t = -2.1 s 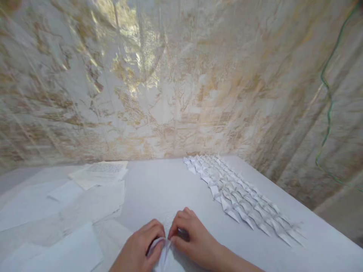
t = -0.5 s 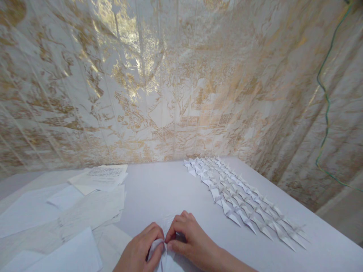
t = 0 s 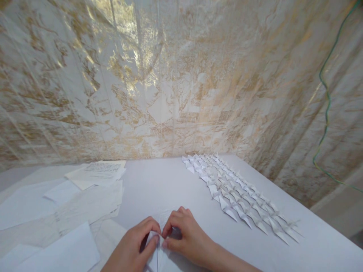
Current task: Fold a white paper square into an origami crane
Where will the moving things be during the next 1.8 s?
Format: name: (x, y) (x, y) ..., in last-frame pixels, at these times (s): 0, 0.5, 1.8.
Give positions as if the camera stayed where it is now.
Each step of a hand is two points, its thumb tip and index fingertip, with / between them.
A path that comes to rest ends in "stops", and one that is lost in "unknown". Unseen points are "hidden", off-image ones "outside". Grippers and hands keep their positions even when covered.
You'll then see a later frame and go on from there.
right hand: (162, 245)/(162, 241) (159, 244)/(162, 244) (153, 246)/(162, 238)

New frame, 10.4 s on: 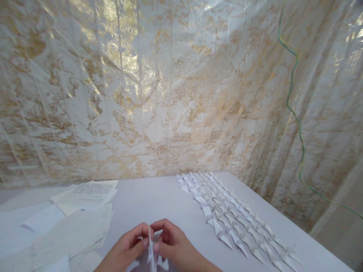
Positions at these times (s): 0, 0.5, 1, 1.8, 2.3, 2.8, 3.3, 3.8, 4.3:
folded white origami paper: (151, 252) (153, 257) (153, 267) (162, 267) (159, 264) (157, 261) (157, 260) (156, 261) (153, 263)
left hand: (150, 235)/(149, 244) (142, 250)/(150, 249) outside/(156, 262) (148, 263)/(158, 264) (156, 255)/(157, 262) (157, 249)/(157, 255) (155, 251)/(157, 255) (157, 249)/(157, 254) (158, 242)/(158, 253)
right hand: (151, 251)/(151, 234) (163, 252)/(154, 235) outside/(155, 264) (171, 259)/(162, 259) (170, 253)/(164, 254) (164, 253)/(162, 251) (164, 253)/(162, 251) (164, 253)/(162, 252) (158, 260)/(156, 249)

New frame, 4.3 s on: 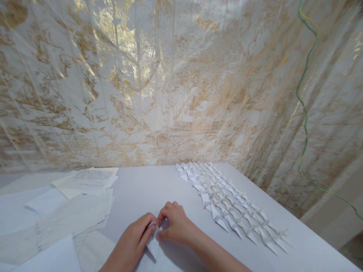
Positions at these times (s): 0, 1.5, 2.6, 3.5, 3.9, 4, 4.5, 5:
folded white origami paper: (153, 242) (150, 225) (156, 232) (154, 233) (158, 228) (157, 225) (155, 230) (156, 231)
left hand: (158, 224)/(157, 233) (159, 225)/(163, 222) (163, 238)/(167, 235) (163, 232)/(161, 236) (157, 222)/(161, 232) (157, 222)/(160, 233) (157, 223)/(160, 247) (159, 222)/(161, 246)
right hand: (157, 239)/(156, 230) (154, 226)/(161, 227) (161, 228)/(152, 233) (162, 223)/(154, 232) (161, 221)/(152, 223) (161, 220)/(153, 215) (160, 222)/(150, 222) (156, 218)/(152, 222)

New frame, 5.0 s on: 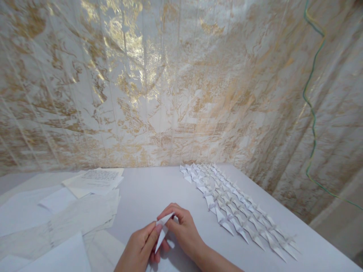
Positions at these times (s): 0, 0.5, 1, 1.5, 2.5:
left hand: (165, 222)/(166, 246) (163, 222)/(166, 238) (162, 222)/(163, 240) (168, 224)/(162, 242) (171, 233)/(169, 232)
right hand: (162, 219)/(158, 223) (165, 224)/(159, 227) (164, 213)/(164, 225) (163, 212)/(164, 224) (165, 206)/(173, 221)

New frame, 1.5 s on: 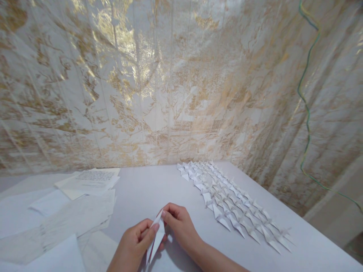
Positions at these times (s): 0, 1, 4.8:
folded white origami paper: (158, 234) (159, 231) (151, 245)
left hand: (164, 223)/(159, 240) (168, 231)/(166, 230) unknown
right hand: (159, 211)/(161, 223) (162, 204)/(170, 219) (151, 241)/(155, 240)

